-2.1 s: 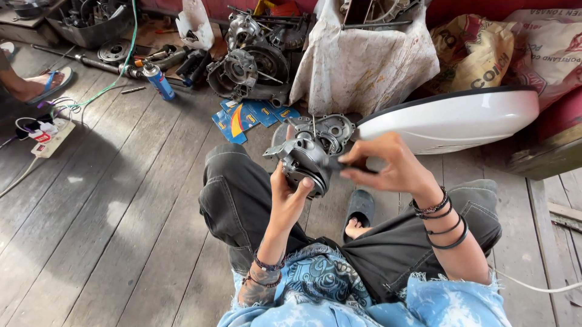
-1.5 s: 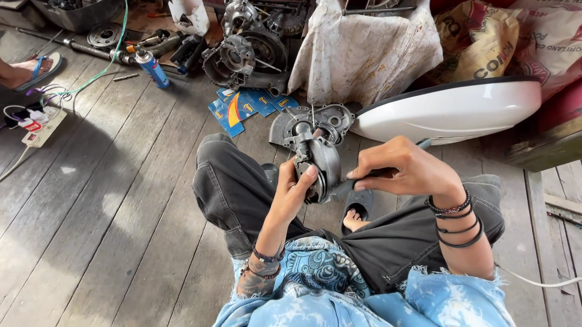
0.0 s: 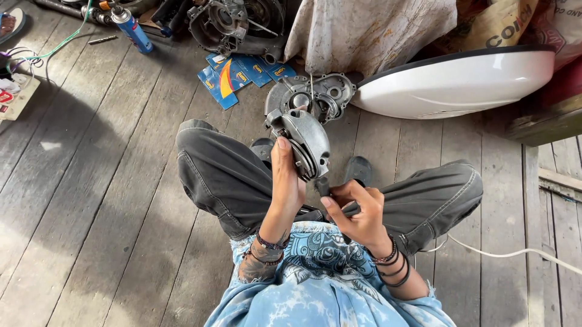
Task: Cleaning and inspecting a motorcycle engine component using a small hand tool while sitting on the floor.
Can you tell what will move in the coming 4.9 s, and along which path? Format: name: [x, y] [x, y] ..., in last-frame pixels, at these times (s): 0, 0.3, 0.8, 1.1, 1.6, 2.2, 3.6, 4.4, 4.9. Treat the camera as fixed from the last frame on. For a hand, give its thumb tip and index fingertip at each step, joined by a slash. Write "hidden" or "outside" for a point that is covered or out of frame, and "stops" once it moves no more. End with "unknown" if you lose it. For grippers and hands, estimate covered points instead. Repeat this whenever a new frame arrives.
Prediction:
grey metal engine cover with round pulley: [303, 144] [308, 146] [306, 148] [308, 148] [311, 150] [309, 148] [315, 152] [316, 153] [310, 151]
small dark cleaning brush: [325, 192] [332, 192] [331, 189] [330, 193] [335, 189] [327, 194] [337, 191] [338, 191] [334, 194]
left hand: [278, 132]/[303, 140] [284, 133]/[319, 126] [287, 136]/[314, 138] [287, 133]/[312, 136] [288, 133]/[322, 137] [279, 131]/[323, 136] [297, 135]/[312, 123] [297, 136]/[317, 127] [293, 137]/[311, 124]
right hand: [327, 196]/[330, 195] [326, 196]/[333, 201] [327, 195]/[334, 201] [327, 199]/[331, 204] [331, 195]/[339, 199] [326, 200]/[333, 206] [333, 196]/[342, 199] [334, 198]/[344, 200] [331, 201]/[338, 201]

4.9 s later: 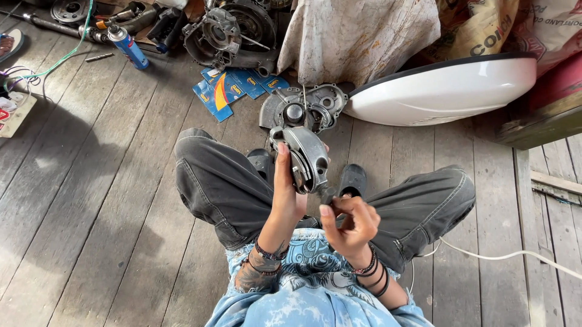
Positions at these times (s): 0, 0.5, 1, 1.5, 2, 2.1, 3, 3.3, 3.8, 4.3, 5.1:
grey metal engine cover with round pulley: [304, 157] [305, 158] [306, 158] [306, 159] [310, 161] [309, 160] [306, 161] [306, 160] [309, 161] [311, 164] [315, 166]
left hand: [286, 144]/[305, 132] [287, 145]/[303, 133] [288, 146]/[302, 134] [286, 147]/[302, 134] [293, 148]/[304, 134] [291, 147]/[302, 134] [290, 147]/[303, 133] [289, 147]/[304, 134] [293, 146]/[308, 135] [283, 142]/[326, 147] [287, 141]/[333, 153]

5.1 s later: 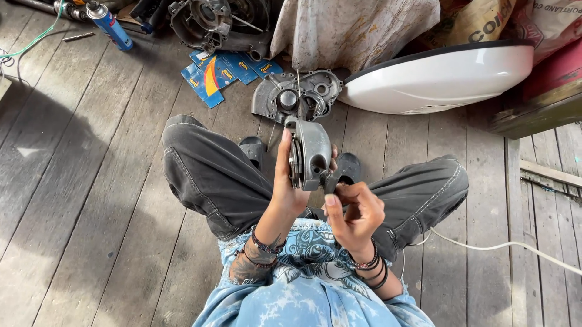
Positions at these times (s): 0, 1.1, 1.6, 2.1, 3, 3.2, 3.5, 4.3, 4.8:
grey metal engine cover with round pulley: [309, 154] [306, 167] [319, 162] [317, 162] [324, 170] [325, 170] [328, 177] [334, 187] [336, 191]
small dark cleaning brush: [331, 186] [339, 188] [354, 175] [345, 188] [356, 189] [356, 192] [365, 183] [371, 193] [375, 191]
left hand: [279, 128]/[327, 141] [285, 144]/[325, 120] [297, 143]/[333, 132] [295, 144]/[323, 134] [310, 154]/[329, 158] [317, 156]/[338, 155] [322, 168]/[336, 165] [334, 189]/[342, 185] [339, 196]/[339, 187]
right hand: [328, 192]/[332, 195] [340, 196]/[339, 200] [353, 184]/[354, 192] [342, 197]/[346, 204] [355, 195]/[355, 202] [356, 199]/[357, 208] [370, 186]/[367, 187] [372, 200]/[371, 199] [374, 193]/[373, 193]

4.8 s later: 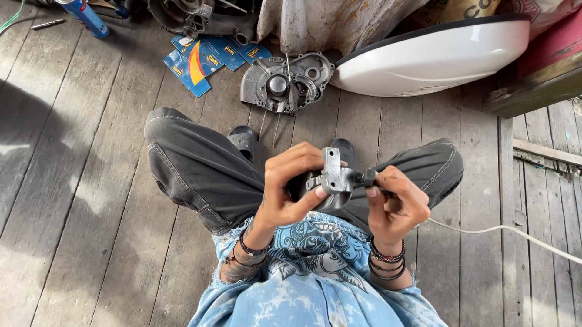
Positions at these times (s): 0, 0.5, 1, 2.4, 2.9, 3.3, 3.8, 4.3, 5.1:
grey metal engine cover with round pulley: [327, 182] [331, 172] [336, 164] [315, 156] [323, 150] [323, 153] [319, 165] [322, 167] [329, 164]
small dark cleaning brush: [368, 179] [369, 171] [362, 173] [342, 191] [350, 178] [357, 174] [357, 195] [350, 183] [359, 172]
left hand: [330, 187]/[330, 176] [340, 180]/[338, 160] [345, 174]/[346, 154] [331, 166]/[316, 145] [304, 121]/[337, 123] [295, 130]/[329, 113] [336, 188]/[329, 128] [330, 178]/[325, 141] [335, 168]/[329, 139]
right hand: [367, 181]/[367, 181] [372, 176]/[368, 179] [362, 182]/[360, 191] [346, 196]/[349, 200] [351, 183]/[347, 178] [360, 175]/[360, 166] [356, 203]/[362, 206] [350, 187]/[357, 200] [360, 175]/[364, 191]

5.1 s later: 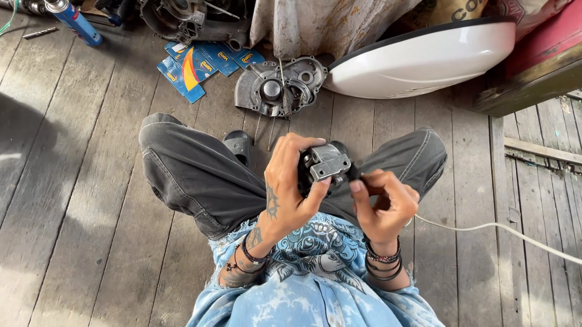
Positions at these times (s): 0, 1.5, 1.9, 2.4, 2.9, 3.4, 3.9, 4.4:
grey metal engine cover with round pulley: [325, 167] [312, 162] [317, 162] [321, 165] [311, 168] [302, 172] [298, 161] [288, 161]
small dark cleaning brush: [354, 175] [341, 173] [344, 172] [349, 175] [349, 180] [339, 189] [336, 187] [330, 188]
left hand: [330, 171]/[325, 143] [312, 163]/[310, 138] [319, 163]/[317, 138] [319, 166]/[321, 142] [299, 163]/[317, 143] [282, 150]/[309, 142] [282, 150]/[295, 133] [255, 155]/[279, 127]
right hand: [355, 178]/[360, 193] [346, 176]/[349, 188] [351, 176]/[352, 191] [352, 179]/[354, 192] [349, 185]/[351, 196] [340, 195]/[345, 205] [338, 192]/[341, 203] [330, 194]/[331, 206]

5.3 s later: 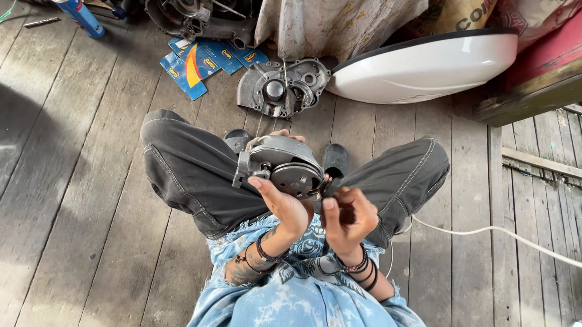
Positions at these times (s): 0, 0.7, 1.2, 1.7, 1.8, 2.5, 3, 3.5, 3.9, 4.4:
grey metal engine cover with round pulley: [284, 168] [286, 157] [308, 155] [312, 157] [310, 155] [303, 167] [301, 165] [312, 176] [316, 172] [317, 175]
small dark cleaning brush: [329, 191] [319, 197] [332, 185] [338, 191] [329, 192] [341, 180] [331, 196] [348, 178] [351, 180] [344, 207]
left hand: [248, 179]/[255, 137] [244, 154]/[290, 126] [280, 128]/[323, 132] [287, 132]/[325, 121] [283, 130]/[319, 115] [270, 150]/[313, 130] [269, 158]/[303, 145] [289, 172]/[325, 153] [303, 172]/[315, 145] [305, 178]/[327, 155]
right hand: [330, 196]/[331, 208] [321, 202]/[324, 213] [332, 190]/[334, 196] [340, 197]/[344, 202] [328, 198]/[334, 202] [343, 186]/[344, 194] [330, 202]/[336, 209] [350, 182]/[352, 192] [352, 186]/[355, 195] [342, 213]/[350, 212]

